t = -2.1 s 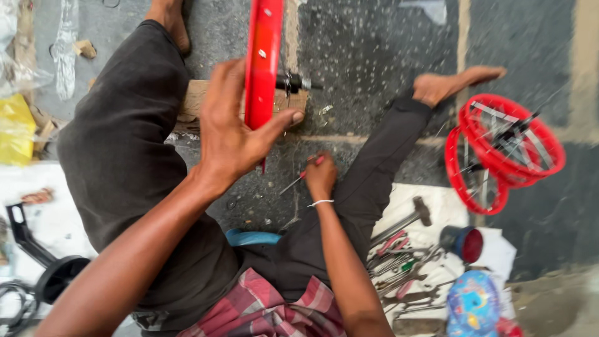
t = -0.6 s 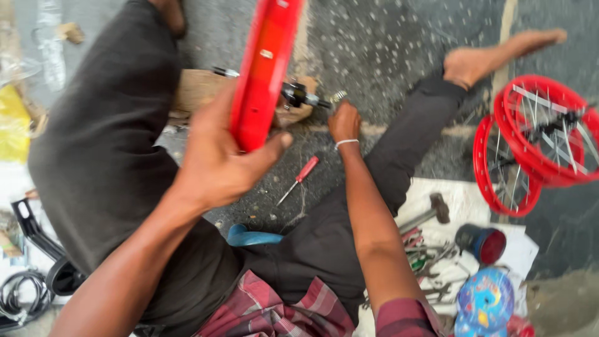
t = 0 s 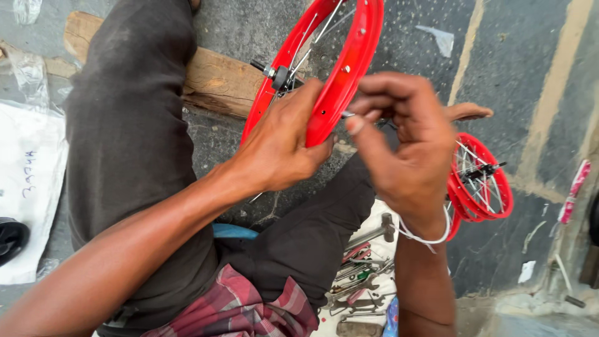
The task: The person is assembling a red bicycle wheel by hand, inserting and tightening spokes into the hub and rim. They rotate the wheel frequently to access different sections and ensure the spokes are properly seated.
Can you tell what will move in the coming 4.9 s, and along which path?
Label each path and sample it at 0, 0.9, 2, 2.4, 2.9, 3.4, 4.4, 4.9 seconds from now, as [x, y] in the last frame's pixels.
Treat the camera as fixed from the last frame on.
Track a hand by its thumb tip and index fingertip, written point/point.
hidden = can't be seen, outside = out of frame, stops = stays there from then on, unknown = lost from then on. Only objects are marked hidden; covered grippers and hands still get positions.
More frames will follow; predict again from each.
red spoked bicycle wheel: [314, 80] [284, 103] [252, 94] [280, 104] [276, 119] [230, 183] [224, 220] [225, 215]
left hand: [331, 137]/[319, 106] [279, 81]/[281, 102] [271, 112]/[274, 112] [248, 110]/[249, 117] [214, 181]/[221, 172] [127, 312]/[133, 270] [124, 323]/[150, 309] [128, 304]/[158, 295]
right hand: [361, 118]/[374, 95] [276, 146]/[268, 144] [244, 137]/[233, 137] [292, 123]/[289, 120] [288, 115]/[289, 104] [291, 162]/[290, 141] [295, 168]/[304, 147] [299, 150]/[307, 139]

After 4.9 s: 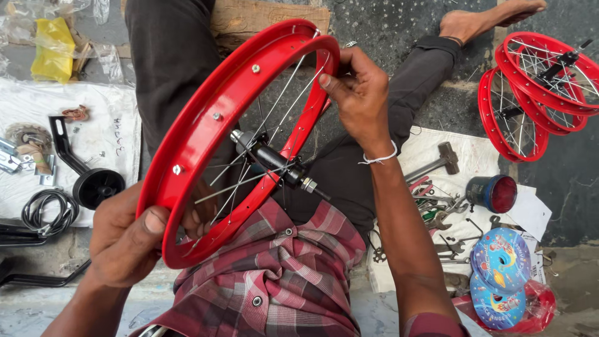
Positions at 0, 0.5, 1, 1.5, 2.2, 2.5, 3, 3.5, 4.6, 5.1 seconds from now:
red spoked bicycle wheel: [243, 145] [249, 140] [250, 125] [286, 118] [283, 124] [283, 122] [270, 127] [238, 108] [253, 103] [268, 101]
left hand: [155, 214]/[191, 217] [173, 189]/[205, 200] [169, 171]/[208, 179] [204, 173]/[208, 131] [189, 181]/[195, 157] [179, 177]/[187, 159] [178, 165]/[180, 144] [112, 139]/[159, 114] [156, 144]/[154, 124] [159, 142]/[158, 124]
right hand: [318, 75]/[325, 62] [317, 48]/[319, 29] [299, 93]/[297, 72] [248, 160]/[242, 159] [233, 162]/[240, 160] [233, 162]/[240, 162] [224, 168]/[233, 159] [249, 133]/[243, 134] [262, 138]/[258, 135] [258, 137]/[255, 137]

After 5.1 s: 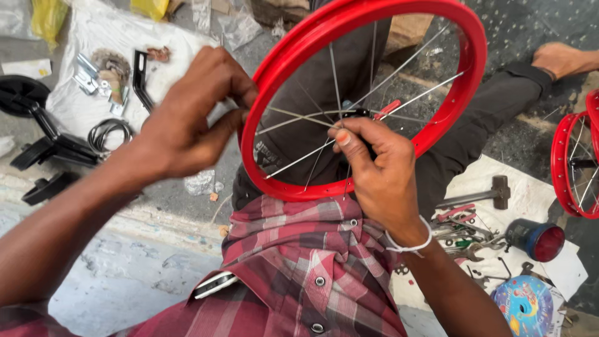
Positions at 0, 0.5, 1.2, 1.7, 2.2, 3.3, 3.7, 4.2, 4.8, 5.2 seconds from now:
red spoked bicycle wheel: [363, 96] [361, 97] [358, 101] [335, 109] [323, 107] [372, 56] outside outside outside outside
left hand: [242, 108]/[251, 91] [236, 108]/[245, 93] [236, 118]/[247, 98] [227, 111]/[233, 94] [219, 106]/[222, 87] [314, 66]/[331, 97] outside [449, 10]/outside outside outside
right hand: [337, 131]/[330, 129] [338, 128]/[332, 127] [338, 133]/[331, 131] [334, 134]/[326, 129] [330, 130]/[324, 127] [433, 44]/[416, 46] [480, 84]/[485, 77] [429, 39]/[425, 15] [405, 32]/[416, 23] [408, 20]/[410, 20]

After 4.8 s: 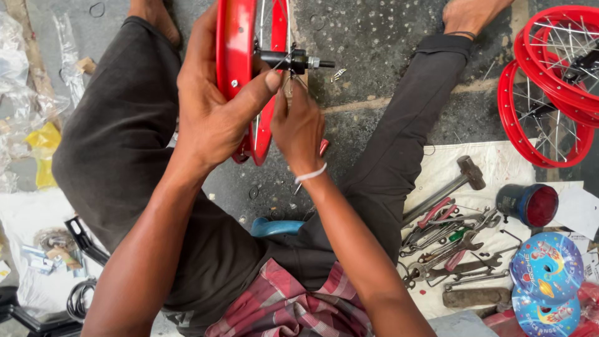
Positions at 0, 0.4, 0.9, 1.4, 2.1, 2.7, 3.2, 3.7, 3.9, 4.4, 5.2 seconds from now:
red spoked bicycle wheel: [257, 64] [255, 58] [252, 62] [249, 64] [253, 70] [257, 72] [256, 66] [255, 70] [251, 62] [239, 52] [229, 42]
left hand: [276, 75]/outside [273, 65]/outside [266, 76]/[245, 21] [272, 104]/[257, 44] [258, 94]/[248, 50] [263, 95]/[253, 46] [281, 33]/[277, 34] [278, 42]/[277, 38] [270, 57]/[270, 37] [246, 88]/[238, 13] [254, 104]/[240, 37]
right hand: [282, 93]/[289, 82] [278, 85]/[282, 82] [278, 70]/[275, 57] [270, 66]/[276, 76] [279, 130]/[273, 131] [279, 143]/[276, 136] [261, 149]/[274, 140] [254, 145]/[267, 138] [278, 141]/[285, 135] [348, 86]/[347, 75] [338, 67]/[337, 70]

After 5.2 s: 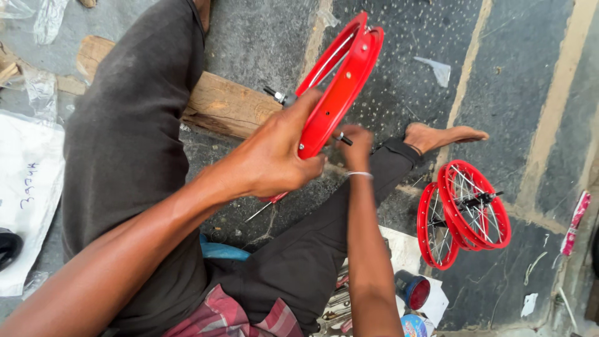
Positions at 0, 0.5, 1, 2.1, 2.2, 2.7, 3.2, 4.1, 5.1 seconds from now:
red spoked bicycle wheel: [323, 103] [329, 109] [315, 99] [325, 127] [323, 128] [320, 127] [330, 132] [326, 125] [292, 104]
left hand: [321, 159]/[331, 102] [322, 160]/[329, 103] [317, 138]/[323, 91] [309, 100]/[312, 79] [309, 98]/[310, 77] [318, 105]/[321, 83] [323, 110]/[324, 89] [320, 97]/[312, 106] [318, 90]/[311, 104]
right hand: [341, 126]/[339, 128] [335, 110]/[344, 64] [349, 95]/[356, 77] [308, 132]/[309, 116] [308, 141]/[315, 125] [285, 154]/[288, 140] [303, 150]/[311, 139] [332, 151]/[321, 154] [260, 143]/[251, 143]

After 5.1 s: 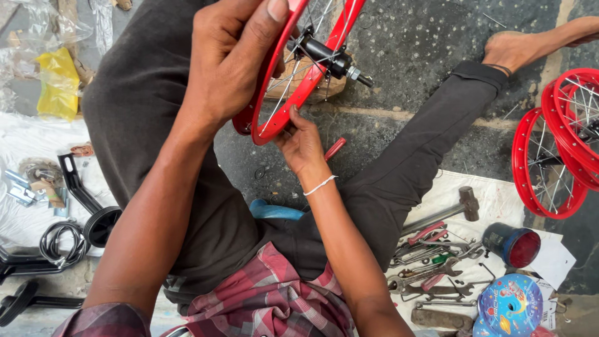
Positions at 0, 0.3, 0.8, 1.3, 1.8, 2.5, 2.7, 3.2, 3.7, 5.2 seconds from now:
red spoked bicycle wheel: [301, 51] [307, 54] [318, 58] [298, 171] [318, 189] [330, 183] [334, 184] [334, 175] [334, 178] [337, 179]
left hand: [275, 7]/[290, 33] [284, 15]/[299, 35] [304, 39]/[316, 14] [268, 160]/[284, 131] [279, 182]/[299, 161] [294, 183]/[310, 147] [284, 192]/[312, 137] [274, 174]/[296, 142] [280, 184]/[295, 129] [290, 170]/[311, 133]
right hand: [295, 109]/[287, 112] [294, 109]/[286, 110] [297, 108]/[286, 110] [322, 181]/[337, 159] [315, 207]/[307, 200] [322, 204]/[323, 204] [321, 203]/[322, 205] [324, 195]/[324, 193] [322, 189]/[327, 184] [324, 188]/[327, 186]

